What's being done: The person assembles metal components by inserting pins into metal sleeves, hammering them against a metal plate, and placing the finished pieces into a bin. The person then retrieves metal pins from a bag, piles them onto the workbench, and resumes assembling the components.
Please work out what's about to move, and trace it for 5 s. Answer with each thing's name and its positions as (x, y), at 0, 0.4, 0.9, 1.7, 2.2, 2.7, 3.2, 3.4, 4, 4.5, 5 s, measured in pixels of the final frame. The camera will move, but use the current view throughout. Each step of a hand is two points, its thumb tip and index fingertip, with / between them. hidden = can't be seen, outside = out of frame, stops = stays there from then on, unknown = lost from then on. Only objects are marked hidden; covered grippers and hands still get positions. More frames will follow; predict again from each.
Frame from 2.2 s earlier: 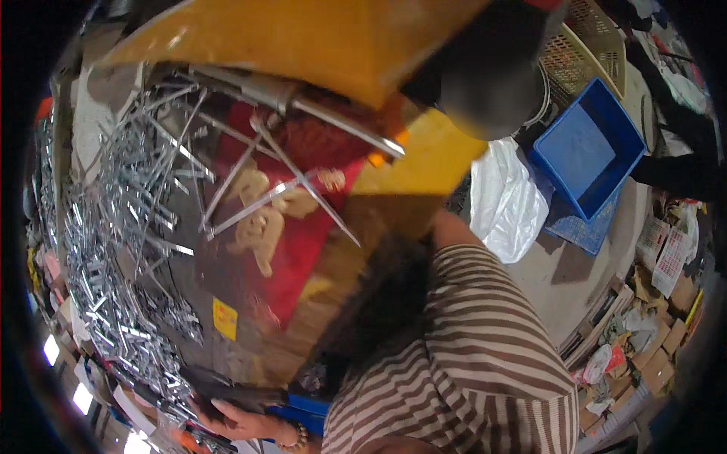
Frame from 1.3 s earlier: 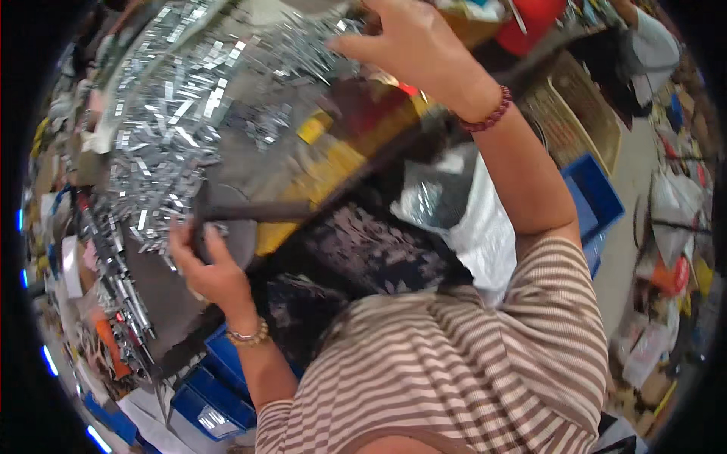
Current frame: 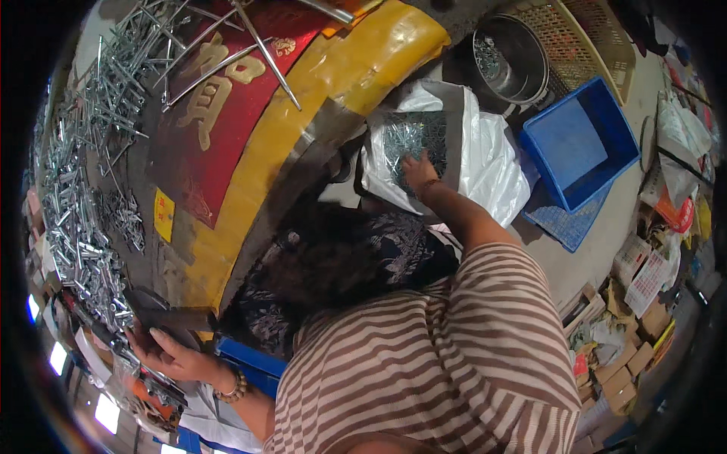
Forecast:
handful of long metal pins: hidden hidden hidden hidden (419, 140) (436, 139) (433, 123) (428, 117) (442, 116) (499, 136) (597, 185)
left hand: (147, 316)/(127, 311) (145, 321)/(125, 313) (146, 329)/(128, 320) (145, 329)/(127, 319) (145, 327)/(126, 319) (144, 312)/(124, 306) (147, 306)/(126, 300) (149, 305)/(126, 300) (149, 302)/(126, 298) (149, 284)/(128, 283) (152, 275)/(128, 275)
right hand: (421, 173)/(421, 167) (423, 135)/(441, 120) (395, 154)/(423, 129) (401, 155)/(419, 133) (416, 148)/(429, 129) (434, 155)/(447, 130) (429, 144)/(445, 116) (426, 140)/(443, 106) (436, 137)/(444, 104) (483, 163)/(493, 108) (578, 225)/(590, 131)

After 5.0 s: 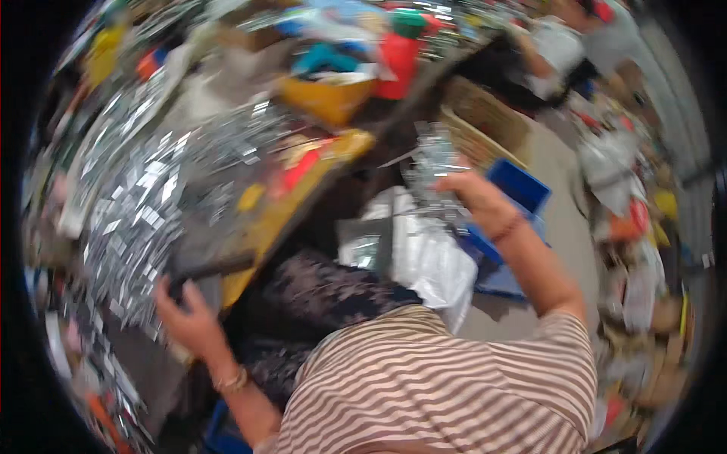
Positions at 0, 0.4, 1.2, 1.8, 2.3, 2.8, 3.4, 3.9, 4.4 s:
handful of long metal pins: (435, 170) (322, 98) hidden hidden hidden hidden hidden hidden hidden
left hand: (182, 285)/(158, 277) (203, 280)/(174, 267) (195, 273)/(170, 266) (177, 307)/(154, 297) (164, 326)/(139, 315) (171, 332)/(143, 334) (162, 315)/(139, 306) stops
right hand: (434, 184)/(426, 158) (335, 100)/(323, 89) (305, 88)/(298, 80) (328, 247)/(323, 240) (312, 207)/(312, 199) (293, 198)/(293, 192) (366, 257)/(368, 254) (376, 312)/(378, 310) (382, 292)/(378, 289)

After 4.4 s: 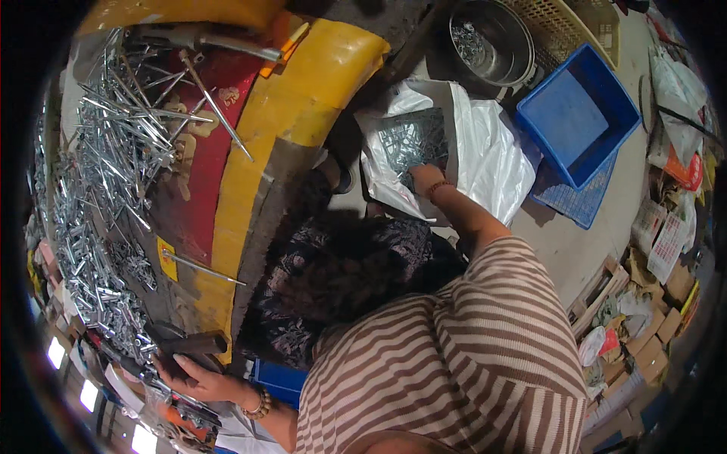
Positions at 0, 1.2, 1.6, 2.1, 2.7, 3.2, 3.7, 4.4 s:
right hand: (415, 181)/(411, 175) (392, 198)/(396, 190) (401, 199)/(405, 196) (403, 179)/(400, 164) (406, 179)/(417, 137) (406, 171)/(404, 141) (411, 164)/(408, 141) (411, 166)/(407, 146)

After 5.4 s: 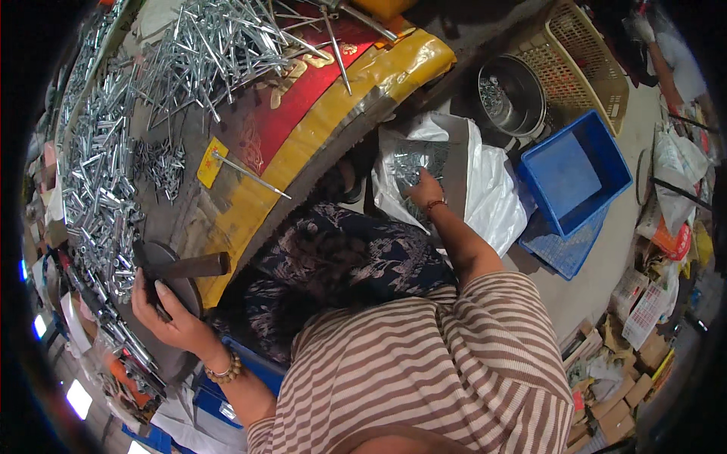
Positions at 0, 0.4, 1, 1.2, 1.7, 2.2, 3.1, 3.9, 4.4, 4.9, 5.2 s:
handful of long metal pins: (410, 171) (418, 163) (414, 141) (411, 139) (430, 129) (508, 131) (216, 9) hidden hidden hidden hidden
right hand: (406, 191)/(418, 173) (413, 178)/(426, 161) (408, 154)/(417, 139) (405, 153)/(412, 137) (416, 145)/(423, 126) (495, 160)/(496, 127) (209, 24)/outside (280, 34)/(279, 36) (282, 34)/(276, 26) (279, 34)/(278, 31) (268, 35)/(266, 29)

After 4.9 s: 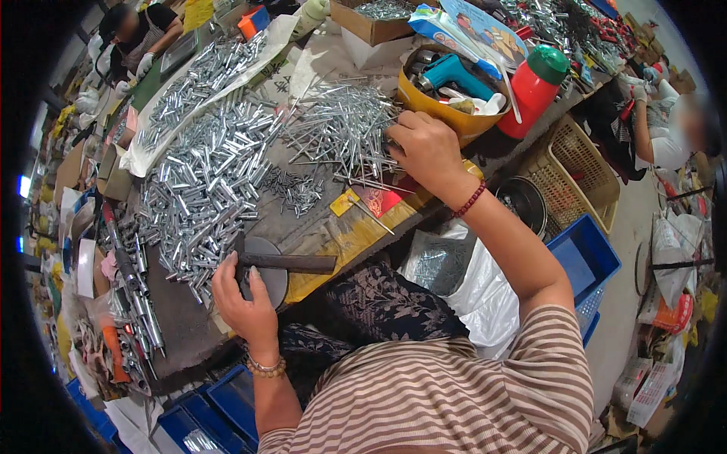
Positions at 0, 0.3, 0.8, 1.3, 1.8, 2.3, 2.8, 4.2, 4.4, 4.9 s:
long metal pin: hidden hidden hidden hidden hidden hidden hidden (429, 270) (368, 245) (280, 269)
right hand: (396, 144)/(398, 142) (392, 143)/(394, 139) (426, 150)/(422, 154) (374, 219)/(372, 202) (402, 282)/(403, 277) (306, 164)/(305, 157) (279, 164)/(278, 157) (444, 276)/(436, 267) (368, 253)/(362, 246) (300, 257)/(294, 257)

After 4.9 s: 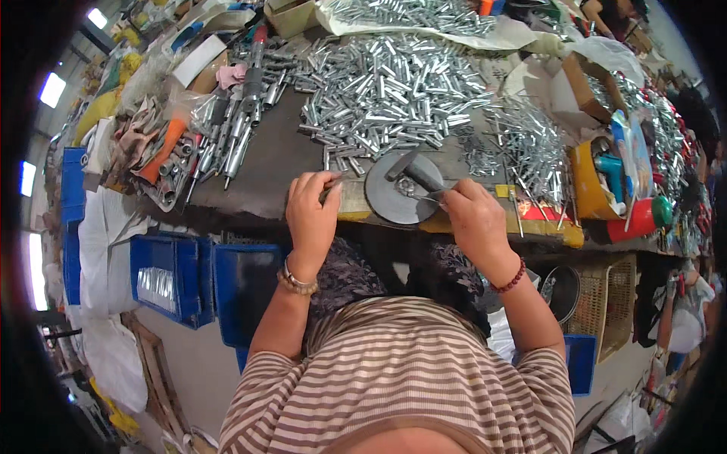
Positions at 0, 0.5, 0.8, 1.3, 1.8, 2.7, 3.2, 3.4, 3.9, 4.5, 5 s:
hammer with dark handle: (418, 174) (418, 174) (418, 174) (418, 174) (418, 174) (418, 174) (418, 174) (418, 174) (418, 174) (413, 178) (439, 200)
long metal pin: (429, 199) (409, 199) (409, 204) (405, 203) (406, 205) (420, 212) (416, 209) (402, 205) (399, 205) (414, 207) (418, 207)
metal sleeve: hidden (364, 167) (383, 199) (384, 200) (389, 201) stops
small metal rivet: hidden hidden hidden hidden hidden (469, 162) (421, 189) (399, 201) (395, 202) hidden hidden
left hand: (339, 185)/(336, 174) (355, 173)/(358, 166) (379, 201)/(377, 191) (382, 207)/(381, 196) stops
right hand: (453, 202)/(450, 198) (430, 212)/(430, 206) (432, 216)/(432, 208) (427, 213)/(427, 207) (428, 217)/(429, 210) (471, 167)/(477, 164) (431, 188)/(433, 180) (411, 204)/(414, 197) (407, 206)/(407, 197) (425, 200)/(428, 188) (456, 230)/(441, 206)

